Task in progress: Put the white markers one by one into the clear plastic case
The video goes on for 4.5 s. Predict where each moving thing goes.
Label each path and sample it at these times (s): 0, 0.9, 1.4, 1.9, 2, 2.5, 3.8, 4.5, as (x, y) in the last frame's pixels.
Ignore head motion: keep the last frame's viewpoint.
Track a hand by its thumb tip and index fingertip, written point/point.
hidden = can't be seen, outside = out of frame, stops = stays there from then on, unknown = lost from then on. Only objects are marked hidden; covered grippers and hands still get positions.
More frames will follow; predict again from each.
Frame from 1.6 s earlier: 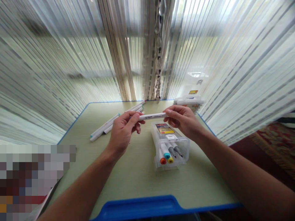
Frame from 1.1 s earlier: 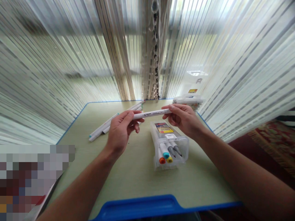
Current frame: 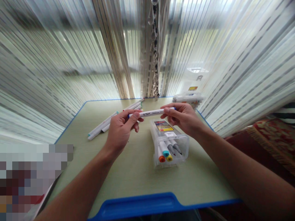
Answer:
left hand: (142, 114)/(143, 113) (143, 115)/(143, 114) (143, 115)/(143, 115) (143, 114)/(143, 115) (142, 114)/(143, 115) (142, 113)/(143, 114) (141, 112)/(143, 113) (134, 110)/(140, 112)

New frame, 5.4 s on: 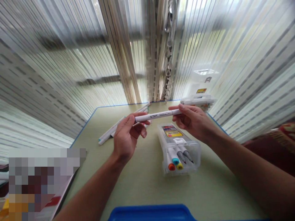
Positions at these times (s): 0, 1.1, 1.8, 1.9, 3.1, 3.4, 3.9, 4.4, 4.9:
right hand: (178, 105)/(170, 109) (178, 105)/(170, 109) (179, 105)/(170, 109) (179, 105)/(170, 110) (178, 107)/(170, 110) (177, 112)/(170, 111) stops

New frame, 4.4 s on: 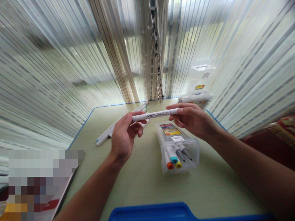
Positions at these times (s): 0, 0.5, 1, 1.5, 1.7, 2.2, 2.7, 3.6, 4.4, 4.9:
left hand: (133, 114)/(144, 114) (133, 114)/(144, 114) (135, 114)/(145, 115) (138, 116)/(144, 115) (136, 116)/(143, 114) (136, 118)/(143, 114) (142, 117)/(144, 116) (136, 115)/(142, 114) (145, 119)/(143, 114) (144, 118)/(142, 114)
right hand: (175, 112)/(167, 109) (174, 112)/(167, 110) (174, 113)/(167, 110) (174, 112)/(169, 110) (173, 112)/(168, 109) (175, 110)/(169, 109) (172, 111)/(168, 109) (177, 105)/(167, 105) (172, 110)/(170, 107) (171, 113)/(169, 108)

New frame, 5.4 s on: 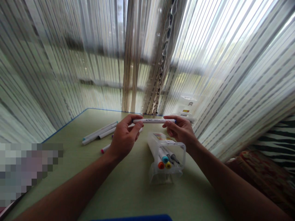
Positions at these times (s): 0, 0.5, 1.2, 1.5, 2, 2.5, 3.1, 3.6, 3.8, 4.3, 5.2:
left hand: (145, 122)/(143, 120) (144, 121)/(143, 120) (138, 118)/(143, 118) (137, 117)/(143, 118) (140, 119)/(143, 121) (148, 124)/(145, 123) (146, 121)/(144, 121) (138, 118)/(143, 119) (136, 118)/(142, 118) (139, 118)/(143, 118) (145, 120)/(144, 121)
right hand: (166, 122)/(164, 118) (167, 120)/(163, 119) (171, 117)/(164, 118) (172, 117)/(164, 117) (171, 115)/(164, 118) (165, 121)/(165, 121) (165, 121)/(165, 123) (169, 117)/(163, 118) (171, 116)/(163, 118) (169, 117)/(164, 117) (166, 120)/(164, 120)

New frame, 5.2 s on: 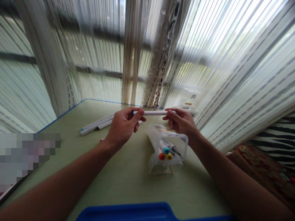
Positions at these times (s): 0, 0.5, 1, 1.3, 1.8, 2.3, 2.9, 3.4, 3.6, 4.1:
left hand: (146, 111)/(145, 113) (140, 106)/(143, 108) (146, 111)/(145, 113) (150, 116)/(146, 116) (150, 115)/(146, 115) (141, 108)/(144, 110) (138, 108)/(144, 109) (147, 111)/(144, 113) (150, 115)/(144, 115) (149, 114)/(144, 116)
right hand: (168, 111)/(166, 112) (172, 107)/(165, 109) (172, 107)/(168, 112) (167, 113)/(167, 113) (167, 113)/(167, 112) (171, 109)/(166, 110) (173, 107)/(167, 110) (171, 109)/(170, 114) (168, 112)/(170, 114) (168, 112)/(168, 113)

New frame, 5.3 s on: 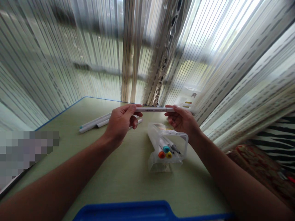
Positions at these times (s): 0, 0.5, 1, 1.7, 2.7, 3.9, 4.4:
left hand: (138, 105)/(143, 107) (138, 106)/(142, 108) (148, 112)/(143, 113) (147, 112)/(145, 113) (139, 109)/(143, 109) (148, 113)/(146, 113) (156, 117)/(152, 111)
right hand: (173, 106)/(167, 107) (173, 105)/(168, 107) (167, 111)/(167, 110) (166, 112)/(166, 112) (171, 108)/(165, 109) (166, 113)/(165, 112) (168, 112)/(166, 112)

